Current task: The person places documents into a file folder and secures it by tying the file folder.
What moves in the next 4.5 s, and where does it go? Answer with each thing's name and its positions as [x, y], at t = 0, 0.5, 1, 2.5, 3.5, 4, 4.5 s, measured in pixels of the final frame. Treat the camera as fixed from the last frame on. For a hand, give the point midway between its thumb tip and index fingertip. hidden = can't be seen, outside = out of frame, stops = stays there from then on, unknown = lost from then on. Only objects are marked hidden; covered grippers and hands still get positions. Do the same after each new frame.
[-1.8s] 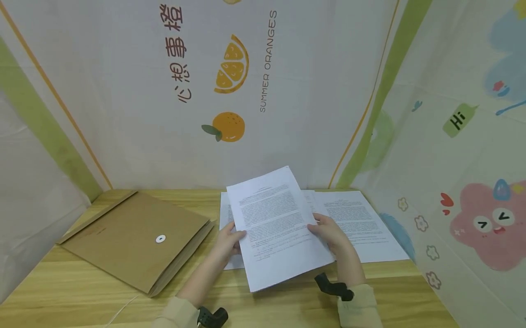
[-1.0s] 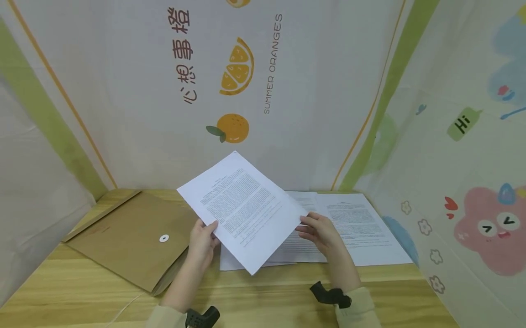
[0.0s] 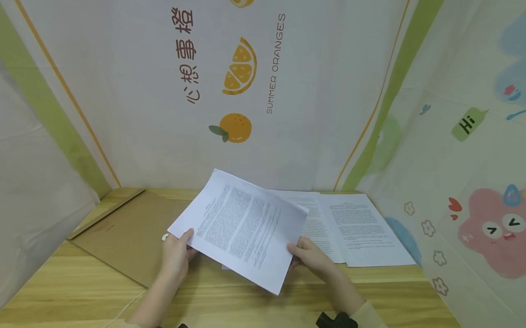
stack of printed white pages: [240, 229] [246, 234] [244, 249] [250, 260] [231, 250] [216, 252] [206, 250]
left hand: [187, 226] [179, 236] [177, 249] [167, 269] [171, 273] stops
right hand: [279, 243] [290, 243] [288, 253] [297, 260] [277, 254] [255, 258] [243, 253]

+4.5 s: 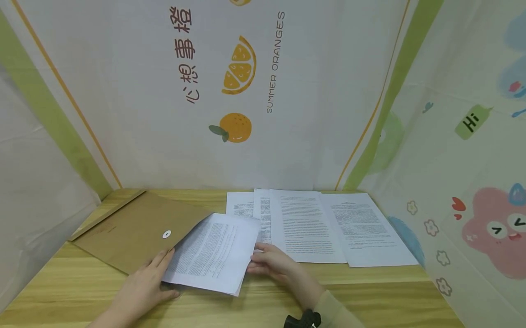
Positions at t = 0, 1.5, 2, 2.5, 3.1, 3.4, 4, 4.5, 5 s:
stack of printed white pages: [206, 251] [193, 248] [191, 246] [189, 245] [189, 246] [195, 244] hidden hidden hidden
left hand: [171, 274] [170, 275] [172, 275] [173, 274] [174, 275] [178, 277] [183, 272] [195, 253] [214, 236]
right hand: [244, 254] [202, 247] [192, 248] [188, 245] [187, 248] [189, 249] [202, 249] [234, 234] [277, 224]

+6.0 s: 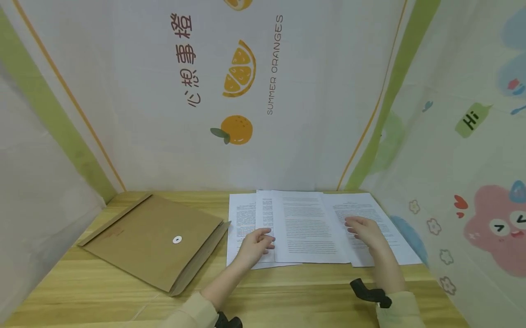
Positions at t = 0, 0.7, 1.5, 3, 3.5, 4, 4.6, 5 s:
stack of printed white pages: [367, 227] [365, 227] [362, 227] [359, 229] [352, 232] [349, 224] [338, 204] [332, 200]
left hand: [267, 234] [300, 237] [323, 240] [335, 242] [337, 244] [326, 243] [313, 232] [306, 227]
right hand: [342, 219] [390, 227] [398, 233] [393, 234] unknown

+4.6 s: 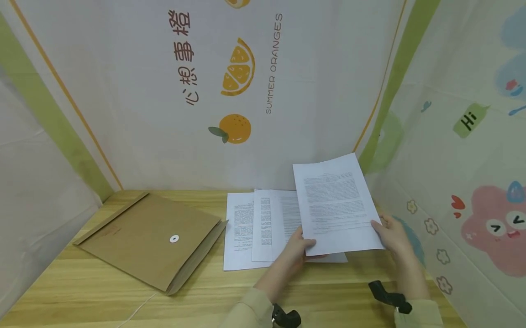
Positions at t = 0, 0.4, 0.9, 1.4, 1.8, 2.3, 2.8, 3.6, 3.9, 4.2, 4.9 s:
stack of printed white pages: [336, 204] [330, 200] [316, 215] [306, 235] [282, 219] [269, 211] [275, 216] [256, 248] [255, 252] [255, 256] [258, 257]
left hand: [311, 232] [304, 227] [285, 220] [263, 225] [246, 221] [232, 217] [211, 220] [192, 248] [191, 251] [189, 254] [181, 258]
right hand: [371, 218] [365, 212] [353, 217] [345, 224] [331, 223] [308, 229] [315, 229] [300, 253] [298, 256] [298, 259] [301, 260]

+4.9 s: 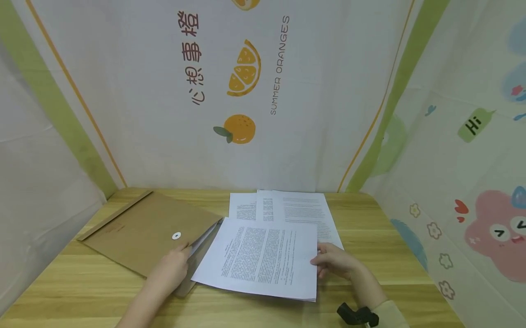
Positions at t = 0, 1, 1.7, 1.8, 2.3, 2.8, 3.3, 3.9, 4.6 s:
stack of printed white pages: [261, 257] [261, 256] [249, 248] [244, 249] [245, 246] [239, 250] [227, 248] [220, 249] [212, 244]
right hand: [303, 260] [305, 256] [292, 254] [289, 255] [289, 253] [281, 256] [260, 254] [255, 250] [229, 244]

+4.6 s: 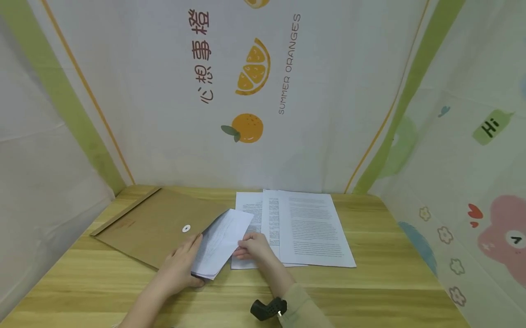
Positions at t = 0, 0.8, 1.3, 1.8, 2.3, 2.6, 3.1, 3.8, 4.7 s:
stack of printed white pages: [219, 242] [213, 239] [212, 234] [210, 235] [210, 235] [210, 235] [210, 233] [214, 231] [220, 230]
left hand: [197, 260] [198, 260] [198, 260] [198, 260] [198, 260] [198, 260] [198, 259] [200, 261] [211, 244]
right hand: [235, 243] [215, 239] [214, 235] [213, 234] [209, 236] [208, 237] [207, 237] [208, 234] [235, 225]

